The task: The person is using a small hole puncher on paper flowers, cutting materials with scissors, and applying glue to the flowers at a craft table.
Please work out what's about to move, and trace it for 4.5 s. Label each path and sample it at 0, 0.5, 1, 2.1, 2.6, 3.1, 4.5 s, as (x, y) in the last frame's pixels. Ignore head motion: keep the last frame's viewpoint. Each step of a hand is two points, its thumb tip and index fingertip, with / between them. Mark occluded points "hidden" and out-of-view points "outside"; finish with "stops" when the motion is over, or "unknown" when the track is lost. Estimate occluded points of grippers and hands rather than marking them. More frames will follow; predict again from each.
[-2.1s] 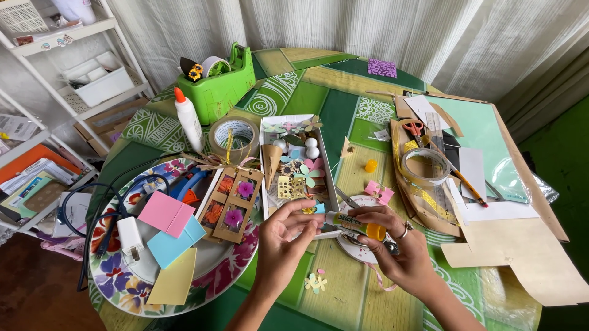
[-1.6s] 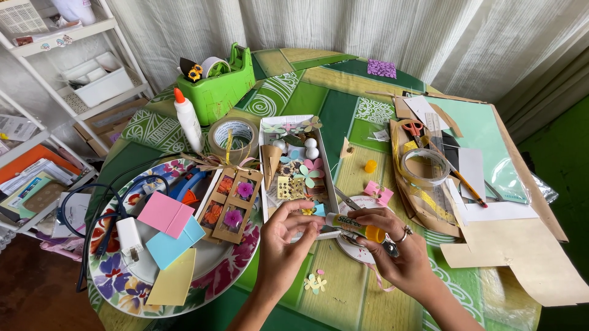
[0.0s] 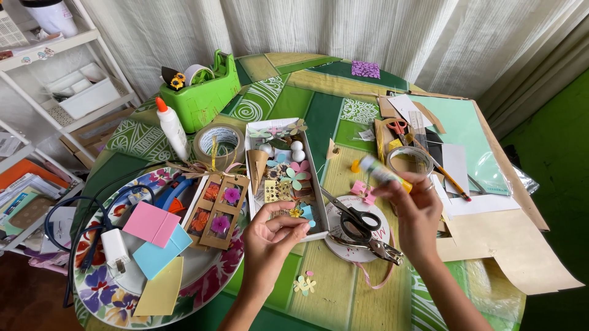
glue stick: (382, 174) (379, 167) (352, 167) stops
large yellow paper flower: hidden hidden (269, 229) hidden (358, 268) (354, 238) (349, 234)
tiny blue paper dot: (305, 219) (299, 213) (271, 199) (277, 205) (331, 252) (328, 238) hidden
left hand: (307, 228)/(297, 208) (294, 218)/(284, 202) (266, 204)/(253, 191) (275, 213)/(264, 200) (327, 256)/(317, 240) (323, 241)/(312, 226) (325, 251)/(308, 208)
right hand: (390, 187)/(395, 180) (372, 180)/(375, 167) (364, 172)/(370, 152) (346, 228)/(362, 240) (371, 257)/(379, 264) (352, 244)/(348, 247) (352, 245)/(351, 241)

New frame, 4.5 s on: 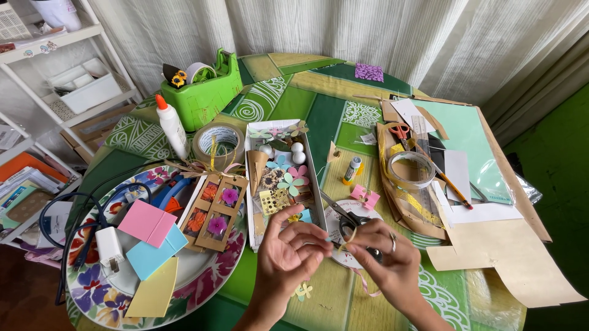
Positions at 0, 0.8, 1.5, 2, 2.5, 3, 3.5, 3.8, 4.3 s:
large yellow paper flower: (347, 239) (340, 287) (338, 293) (339, 286) (333, 254) (335, 251) (333, 252) (331, 250) (332, 246)
tiny blue paper dot: hidden hidden hidden (344, 275) (366, 244) (340, 257) (334, 259) (334, 254) (333, 253)
left hand: (321, 256)/(305, 211) (337, 301)/(333, 240) (329, 293)/(335, 242) (329, 290)/(339, 244) (330, 259)/(332, 243) (327, 253)/(323, 231) (329, 257)/(322, 243) stops
right hand: (349, 250)/(348, 246) (352, 292)/(351, 284) (349, 274)/(341, 273) (345, 272)/(347, 272) (369, 244)/(368, 248) (342, 260)/(348, 263) (338, 269)/(341, 268) (337, 265)/(340, 265) (337, 264)/(339, 261)

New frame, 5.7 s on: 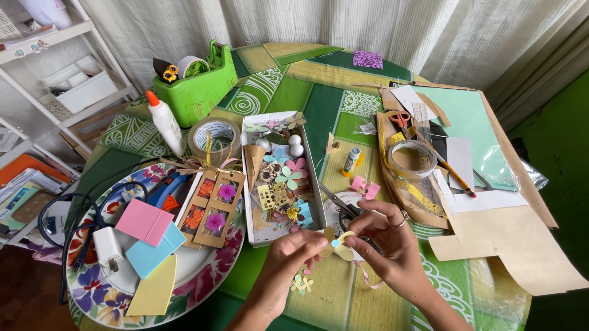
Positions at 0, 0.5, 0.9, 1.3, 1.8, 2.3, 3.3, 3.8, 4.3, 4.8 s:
left hand: (323, 243)/(328, 244) (331, 251)/(334, 255) (331, 250)/(334, 254) (330, 252)/(333, 252) (329, 249)/(330, 260) (329, 247)/(334, 252) (328, 244)/(332, 240) (328, 248)/(332, 247) (336, 256)/(336, 261) (333, 249)/(332, 255)
right hand: (350, 243)/(361, 207) (348, 245)/(357, 210) (346, 247)/(354, 211) (345, 248)/(354, 211) (344, 248)/(347, 210) (340, 249)/(342, 211) (337, 249)/(334, 212) (348, 238)/(347, 204) (342, 243)/(343, 208) (335, 248)/(337, 209)

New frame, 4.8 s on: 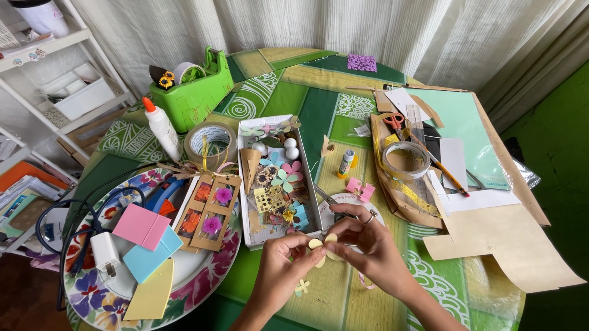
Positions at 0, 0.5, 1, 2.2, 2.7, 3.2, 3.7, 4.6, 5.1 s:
large yellow paper flower: (323, 246) (318, 243) (320, 242) (310, 211) (301, 193) (293, 177) stops
tiny blue paper dot: hidden hidden hidden (310, 212) (304, 199) (298, 187) (293, 177) stops
small yellow paper flower: hidden hidden hidden hidden hidden hidden hidden (267, 209) (251, 200)
left hand: (327, 250)/(326, 256) (321, 245)/(323, 244) (321, 245)/(323, 244) (226, 201)/(238, 201) (232, 202)/(249, 212) (244, 203)/(260, 217) (241, 205)/(258, 222) (267, 217)/(271, 211) (249, 208)/(258, 208)
right hand: (328, 249)/(330, 210) (326, 249)/(327, 211) (330, 244)/(331, 212) (321, 208)/(319, 184) (282, 181)/(275, 158) (280, 200)/(266, 194) (301, 284)/(288, 275) (277, 209)/(271, 195) (293, 206)/(271, 205)

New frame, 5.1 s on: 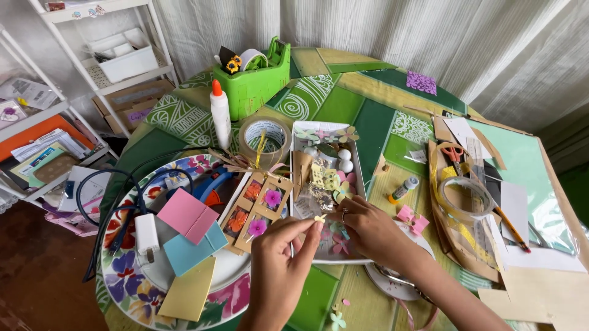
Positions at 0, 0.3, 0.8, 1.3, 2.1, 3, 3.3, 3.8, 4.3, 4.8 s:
small yellow paper flower: (319, 219) (318, 218) (332, 232) (324, 259) (324, 251) stops
small mint green paper flower: (338, 321) (338, 321) (338, 321) (338, 321) (380, 282) (340, 237) (334, 233) (332, 230) (314, 223) (309, 221)
left hand: (318, 228)/(323, 228) (316, 226)/(322, 233) (330, 238)/(334, 228) (320, 260)/(320, 258) (322, 238)/(325, 235) (344, 250)/(344, 233) (336, 237)/(336, 240) (330, 234)/(331, 233) (314, 220)/(312, 217) (306, 219)/(310, 220)
right hand: (346, 226)/(322, 220) (342, 245)/(331, 243) (335, 249)/(326, 251) (399, 324)/(394, 311) (384, 289)/(380, 286) (346, 245)/(338, 244) (340, 247)/(334, 248) (332, 245)/(328, 249) (332, 243)/(316, 244) (331, 240)/(318, 238)

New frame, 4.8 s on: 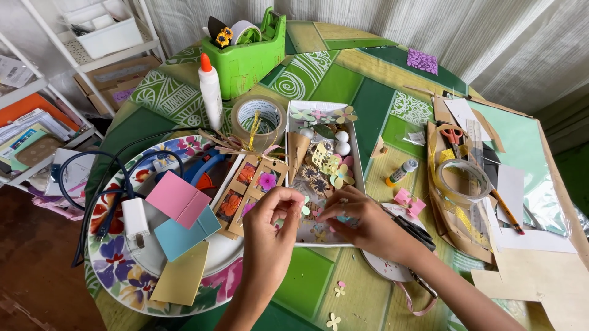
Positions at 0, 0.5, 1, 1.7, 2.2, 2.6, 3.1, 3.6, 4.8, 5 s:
glue stick: (401, 172) (401, 172) (401, 172) (401, 172) (401, 172) (401, 172) (396, 192) (376, 214) (357, 214) (359, 209)
small mint green paper flower: (305, 206) (304, 208) (302, 213) (331, 213) (331, 226) (336, 219) (338, 219) (335, 218) (336, 215) (332, 211)
left hand: (301, 204)/(306, 205) (299, 205)/(305, 204) (293, 209)/(306, 205) (332, 219)/(334, 215) (331, 222)/(335, 214) (336, 224)/(340, 217) (335, 223)/(340, 213) (334, 223)/(339, 213) (336, 219)/(339, 206) (329, 217)/(336, 210)
right hand: (326, 225)/(314, 223) (306, 216)/(319, 221) (314, 219)/(312, 216) (336, 210)/(331, 210) (359, 220)/(355, 218) (404, 190)/(416, 161) (389, 203)/(391, 185) (378, 227)/(374, 205) (353, 222)/(347, 208) (358, 223)/(356, 203)

